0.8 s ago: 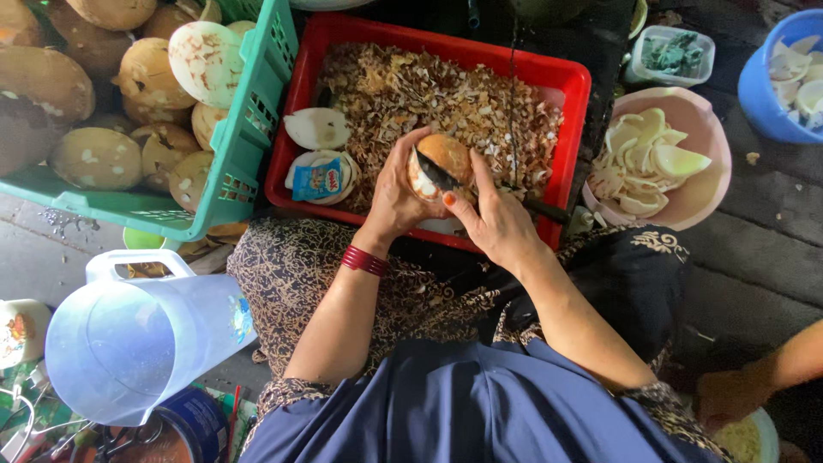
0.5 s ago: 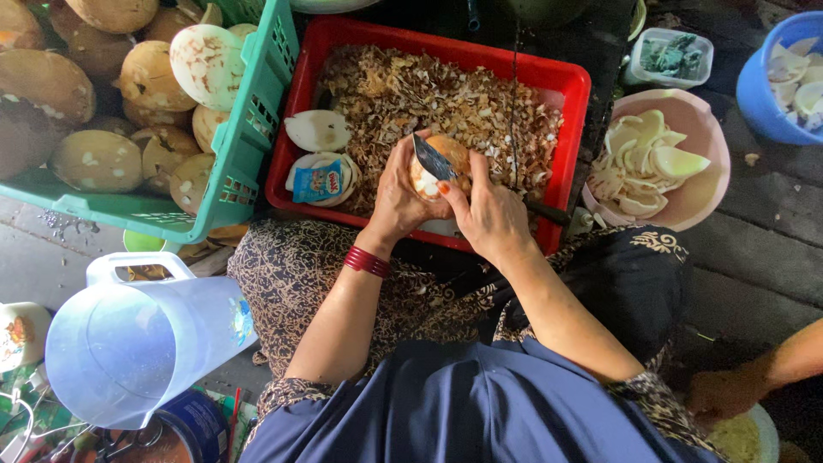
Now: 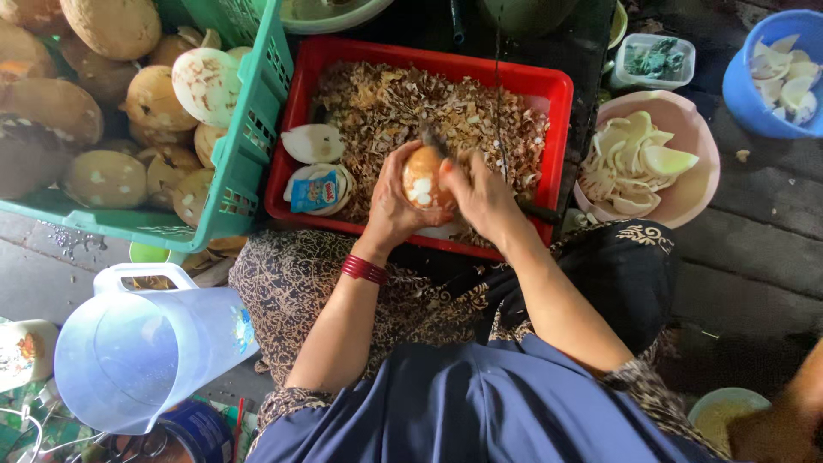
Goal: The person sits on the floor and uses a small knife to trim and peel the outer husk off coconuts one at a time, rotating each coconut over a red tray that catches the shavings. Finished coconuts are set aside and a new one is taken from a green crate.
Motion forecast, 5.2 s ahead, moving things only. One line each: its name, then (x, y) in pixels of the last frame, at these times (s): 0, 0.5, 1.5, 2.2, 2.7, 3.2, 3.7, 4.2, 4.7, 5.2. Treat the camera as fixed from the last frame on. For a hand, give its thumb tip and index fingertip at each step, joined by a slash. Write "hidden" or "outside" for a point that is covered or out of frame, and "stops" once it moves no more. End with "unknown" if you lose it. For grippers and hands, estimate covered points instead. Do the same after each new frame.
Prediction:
long dark-bladed knife: (453, 165) (437, 164) (495, 218) (493, 210) (482, 133) (481, 118) stops
left hand: (454, 212)/(420, 141) (447, 203)/(413, 137) (452, 223)/(407, 142) (451, 223)/(390, 151) (454, 212)/(400, 154) (451, 225)/(396, 153) (461, 227)/(403, 164) (454, 208)/(418, 152) (452, 205)/(426, 150) (457, 219)/(428, 158)
right hand: (448, 167)/(456, 170) (440, 174)/(465, 170) (475, 157)/(464, 170) (474, 157)/(460, 154) (477, 154)/(488, 128) (499, 200)/(498, 175) (467, 167)/(450, 160) (443, 168)/(441, 166) (460, 158)/(452, 170) (452, 161)/(441, 157)

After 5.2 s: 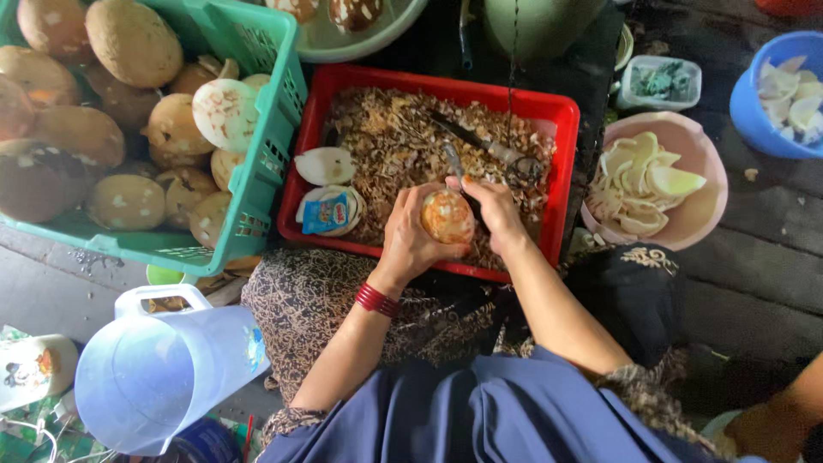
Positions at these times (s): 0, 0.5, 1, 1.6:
small metal peeler: (459, 171) (417, 214) (433, 199) (452, 182)
right hand: (458, 190)/(448, 185) (450, 209)/(452, 210) (455, 202)/(455, 191) (456, 191)/(445, 189)

